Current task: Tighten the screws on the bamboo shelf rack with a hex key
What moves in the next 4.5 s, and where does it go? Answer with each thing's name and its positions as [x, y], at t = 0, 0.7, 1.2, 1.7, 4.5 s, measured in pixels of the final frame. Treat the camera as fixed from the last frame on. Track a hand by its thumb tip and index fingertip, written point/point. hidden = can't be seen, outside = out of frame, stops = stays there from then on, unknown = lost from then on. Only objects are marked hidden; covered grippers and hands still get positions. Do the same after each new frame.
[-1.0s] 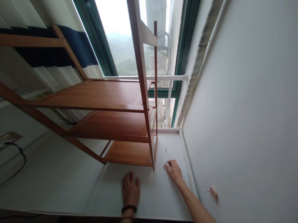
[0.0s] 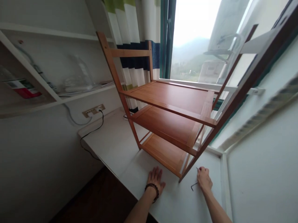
small metal screw: [198, 168] [201, 172] [212, 135] [212, 118] hidden
left hand: [165, 183]/[161, 169] [169, 179]/[170, 181] [192, 130]/[187, 134] [210, 116]/[200, 116] [209, 117]/[204, 119]
right hand: [200, 168]/[199, 170] [201, 169]/[202, 167] [213, 132]/[212, 132] [214, 116]/[212, 117] [211, 123]/[208, 126]

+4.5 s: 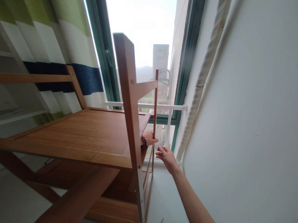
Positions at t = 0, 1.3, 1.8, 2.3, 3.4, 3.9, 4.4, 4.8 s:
L-shaped metal hex key: [162, 220] [162, 220] [164, 204] [160, 221] [158, 140] stops
left hand: [157, 139]/[153, 143] [157, 144]/[152, 144] [156, 145]/[153, 142] [135, 166]/[138, 158] [154, 143]/[154, 141] [154, 142]/[157, 140] stops

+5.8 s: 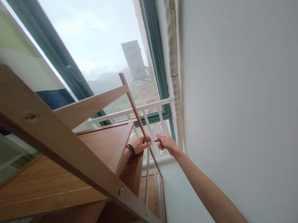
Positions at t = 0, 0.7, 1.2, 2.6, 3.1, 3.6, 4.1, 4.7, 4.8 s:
left hand: [151, 143]/[150, 144] [152, 143]/[151, 144] [152, 144]/[151, 144] [152, 147]/[152, 146] [152, 146]/[151, 146] [152, 146]/[147, 150] stops
right hand: [156, 134]/[156, 142] [157, 138]/[160, 146] [158, 143]/[156, 140] [157, 139]/[158, 143] [159, 141]/[157, 140] [158, 136]/[157, 138] [157, 138]/[159, 144] [158, 137]/[157, 142] [157, 135]/[157, 141]

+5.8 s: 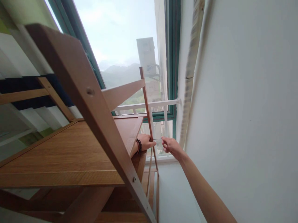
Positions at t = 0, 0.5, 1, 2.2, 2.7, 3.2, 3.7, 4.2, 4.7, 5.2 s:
left hand: [155, 142]/[150, 146] [156, 143]/[150, 146] [156, 143]/[150, 146] [156, 142]/[150, 146] [156, 143]/[151, 146] [156, 143]/[151, 146] [156, 143]/[151, 146] [156, 142]/[151, 146] [117, 176]/[123, 170] [110, 181]/[115, 175]
right hand: [162, 136]/[163, 144] [164, 141]/[162, 138] [163, 134]/[161, 137] [164, 137]/[161, 138] [164, 137]/[162, 137] [162, 137]/[163, 147] [164, 141]/[161, 137] [163, 133]/[161, 140] [164, 135]/[161, 137] [161, 139]/[163, 144]

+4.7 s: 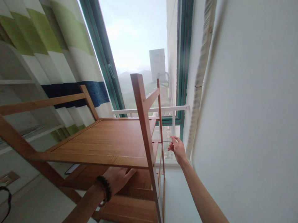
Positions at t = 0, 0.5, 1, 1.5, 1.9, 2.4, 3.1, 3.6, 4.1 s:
L-shaped metal hex key: [168, 141] [166, 142] [167, 141] [177, 160] [177, 188] [174, 217] outside outside [90, 206]
left hand: [131, 169]/[135, 166] [126, 172]/[129, 168] [126, 169]/[129, 164] [165, 141]/[161, 142] [164, 139]/[160, 144] unknown
right hand: [172, 138]/[170, 139] [170, 141]/[171, 146] [173, 140]/[173, 145] [180, 153]/[179, 160] [179, 186]/[178, 197] [175, 220]/outside outside outside [92, 213]/[88, 216]

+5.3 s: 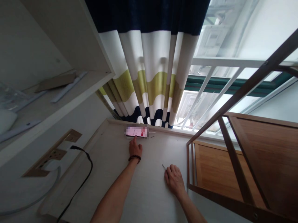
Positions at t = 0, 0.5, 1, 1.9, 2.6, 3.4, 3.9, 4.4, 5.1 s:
L-shaped metal hex key: [164, 167] [164, 167] [164, 168] [164, 168] [201, 214] outside outside hidden hidden
small metal screw: [152, 137] [152, 137] [152, 137] hidden [183, 192] outside outside outside outside
left hand: [138, 145]/[135, 136] [141, 146]/[139, 138] [152, 143]/[151, 136] [157, 143]/[156, 143] [183, 194]/[184, 190] outside outside unknown
right hand: [167, 172]/[167, 174] [167, 172]/[167, 174] [167, 172]/[167, 174] [167, 172]/[167, 174] [207, 217]/[204, 217] outside outside outside unknown

